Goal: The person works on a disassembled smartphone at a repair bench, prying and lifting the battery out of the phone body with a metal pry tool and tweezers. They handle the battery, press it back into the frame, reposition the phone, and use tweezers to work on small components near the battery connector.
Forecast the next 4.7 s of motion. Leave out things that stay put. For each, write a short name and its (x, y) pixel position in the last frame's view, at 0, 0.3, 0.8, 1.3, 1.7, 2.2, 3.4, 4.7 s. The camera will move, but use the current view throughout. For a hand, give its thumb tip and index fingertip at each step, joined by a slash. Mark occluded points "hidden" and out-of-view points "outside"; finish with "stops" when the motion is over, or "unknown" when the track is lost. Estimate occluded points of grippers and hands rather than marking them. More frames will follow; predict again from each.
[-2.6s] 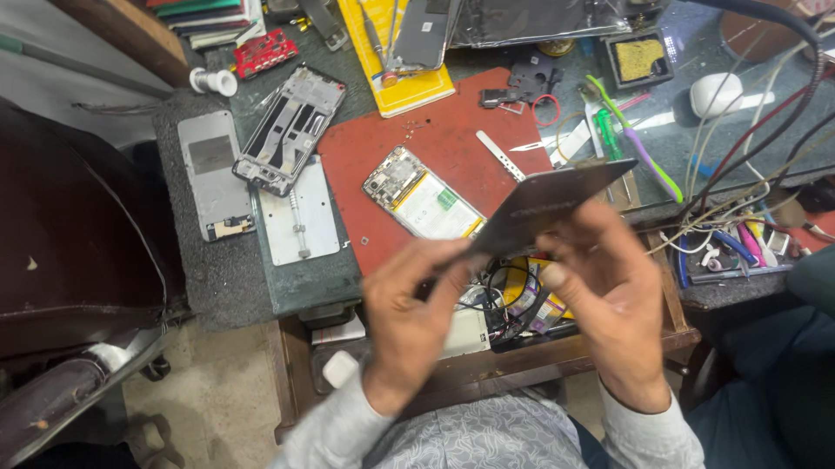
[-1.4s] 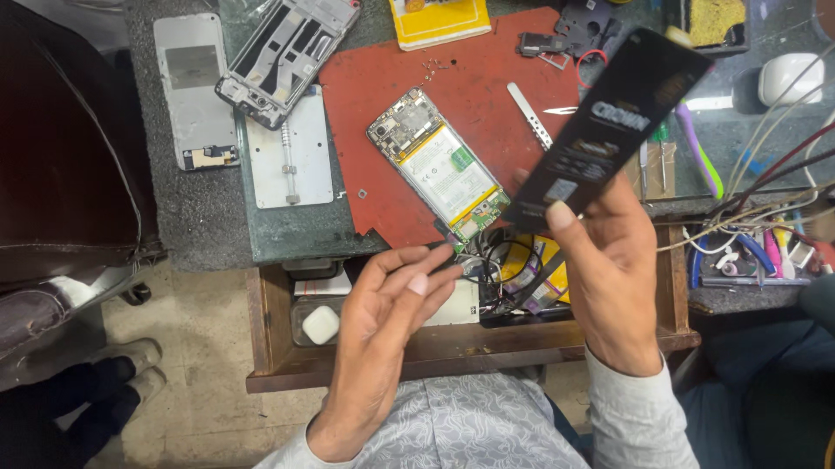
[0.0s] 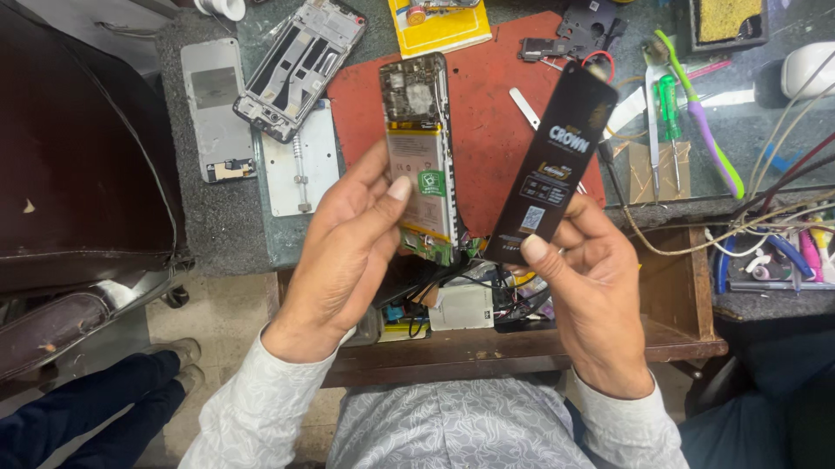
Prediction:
black Crown LCD screen: (552, 167) (525, 182) (515, 192) (506, 198) (482, 210) (455, 220) (414, 207) (425, 206)
open phone body with battery: (420, 159) (440, 175) (453, 187) (458, 195) (436, 166) hidden hidden hidden
left hand: (406, 182)/(426, 140) (427, 190)/(457, 156) (435, 201)/(468, 173) (430, 197)/(472, 150) (420, 201)/(480, 159) (393, 218)/(491, 206) (346, 184)/(444, 160) (364, 187)/(465, 158)
right hand: (529, 244)/(531, 199) (505, 256)/(504, 215) (504, 268)/(497, 217) (490, 278)/(486, 221) (474, 287)/(481, 231) (460, 297)/(515, 201) (459, 294)/(471, 250) (467, 300)/(480, 275)

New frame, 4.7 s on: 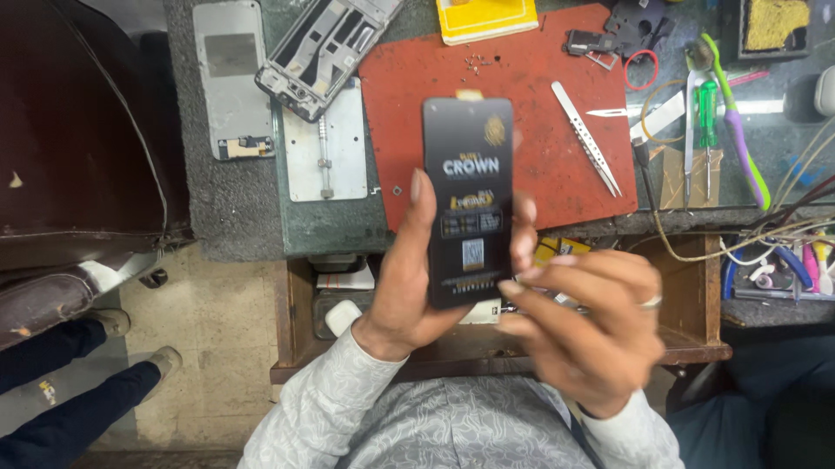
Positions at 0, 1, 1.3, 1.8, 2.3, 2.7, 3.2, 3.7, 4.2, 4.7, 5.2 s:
black Crown LCD screen: (470, 202) (506, 287) hidden hidden hidden hidden hidden hidden hidden hidden hidden
open phone body with battery: hidden (500, 244) (507, 206) (475, 179) (475, 169) stops
left hand: (409, 177)/(513, 154) (490, 260)/(544, 294) (476, 200)/(462, 144) (457, 240)/(408, 155) (477, 263)/(478, 204) (535, 233)/(543, 177) (533, 230)/(541, 173) (534, 229)/(541, 172) (531, 230)/(537, 175) (526, 226)/(531, 175) (522, 226)/(526, 182)
right hand: (506, 301)/(527, 277) (566, 248)/(578, 206) (522, 255)/(536, 201) (518, 177)/(500, 147) (502, 137)/(489, 122) (603, 148)/(601, 129) (580, 182)/(574, 148) (566, 183)/(565, 155) (564, 194)/(555, 156) (563, 196)/(554, 154) (558, 197)/(549, 156)

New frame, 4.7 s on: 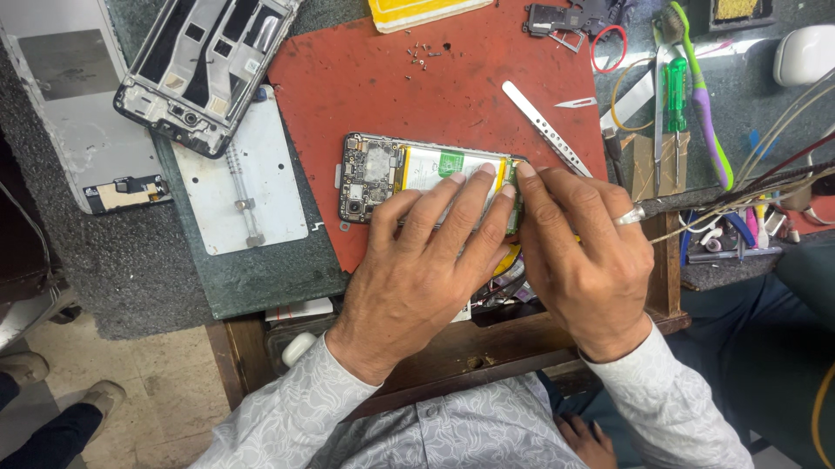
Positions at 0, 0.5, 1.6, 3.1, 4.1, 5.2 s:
small black speaker module: (556, 20) (556, 20) (556, 20) (556, 20) (556, 20) (587, 112)
left hand: (500, 247)/(501, 190) (495, 247)/(496, 198) (517, 247)/(518, 167) (467, 262)/(462, 203) (498, 259)/(507, 200) (510, 272)/(501, 218)
right hand: (536, 206)/(525, 164) (534, 213)/(521, 169) (581, 209)/(558, 171) (541, 226)/(513, 201) (568, 222)/(547, 189) (624, 129)/(634, 104)

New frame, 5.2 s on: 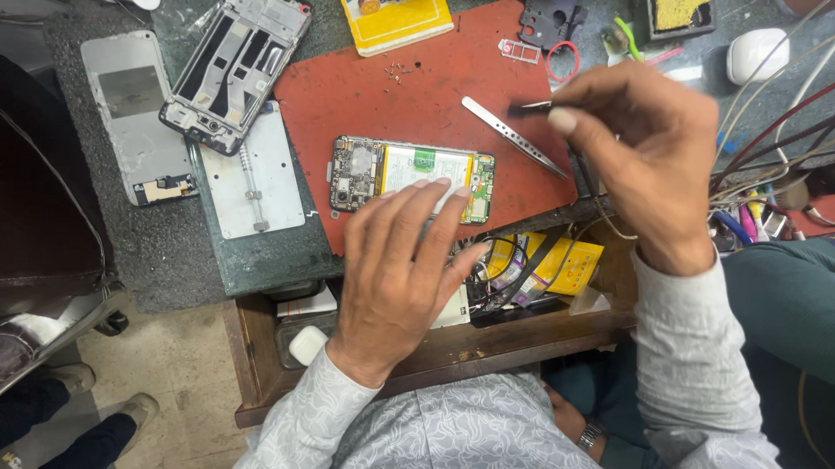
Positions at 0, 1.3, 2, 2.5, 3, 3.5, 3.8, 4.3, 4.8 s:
small black speaker module: (532, 108) (489, 192) (489, 173) (487, 185) (481, 195) (480, 193) (480, 192) (482, 183) (482, 185)
silver perforated tweezers: (514, 135) (486, 137) (475, 133) stops
left hand: (478, 252)/(461, 199) (448, 262)/(469, 219) (457, 263)/(483, 224) (446, 258)/(480, 227) (446, 261)/(459, 226) (449, 258)/(470, 216) (448, 258)/(470, 216) (456, 250)/(466, 234) (463, 240)/(467, 230)
right hand: (561, 119)/(566, 97) (503, 184)/(498, 160) (518, 160)/(500, 144) (503, 176)/(499, 155) (490, 187)/(481, 158) (488, 188)/(492, 152) (486, 189)/(489, 150) (499, 181)/(504, 154) (498, 188)/(487, 154)

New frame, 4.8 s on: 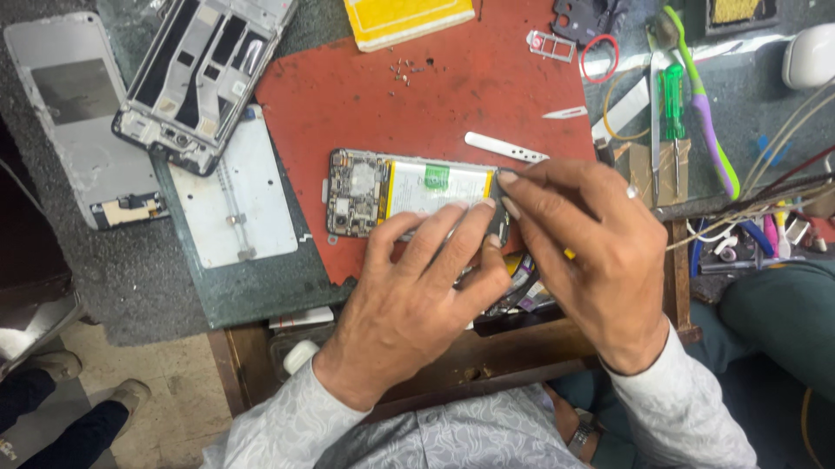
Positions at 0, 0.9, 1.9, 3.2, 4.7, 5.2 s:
open phone body with battery: (417, 197) (417, 197) (417, 197) (417, 197) (452, 221) (360, 210)
small black speaker module: (500, 208) (500, 208) (500, 208) (500, 208) (514, 225) (450, 277)
left hand: (479, 270)/(483, 259) (480, 256)/(483, 229) (474, 254)/(484, 213) (468, 265)/(489, 204) (506, 254)/(497, 165) (423, 303)/(399, 250)
right hand: (521, 212)/(511, 177) (518, 212)/(514, 164) (528, 215)/(506, 166) (522, 265)/(514, 230) (507, 252)/(533, 202) (444, 301)/(465, 244)

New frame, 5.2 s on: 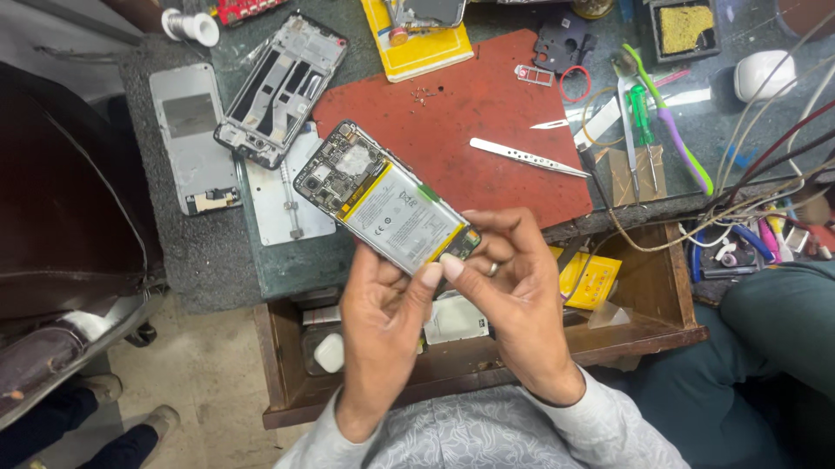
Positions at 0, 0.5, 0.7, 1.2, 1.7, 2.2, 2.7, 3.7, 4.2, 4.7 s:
open phone body with battery: (386, 199) (401, 186) (403, 181) (405, 171) (396, 169) (410, 183) (414, 185) (405, 178) (429, 220) (416, 225)
small black speaker module: (458, 249) (446, 258) (446, 251) (443, 247) (438, 240) (446, 249) (444, 246) (444, 244) (456, 287) (451, 287)
left hand: (436, 269)/(416, 230) (421, 275)/(414, 202) (417, 277)/(412, 194) (420, 261)/(413, 193) (422, 246)/(408, 196) (429, 254)/(417, 198) (429, 249)/(421, 199) (428, 249)/(415, 194) (439, 293)/(429, 233) (434, 289)/(410, 227)
right hand: (452, 265)/(469, 220) (458, 251)/(466, 215) (459, 243)/(466, 202) (455, 242)/(460, 201) (446, 240)/(455, 202) (459, 234)/(465, 217) (463, 211)/(466, 209) (475, 207)/(466, 200) (486, 213)/(473, 185) (506, 224)/(510, 196)

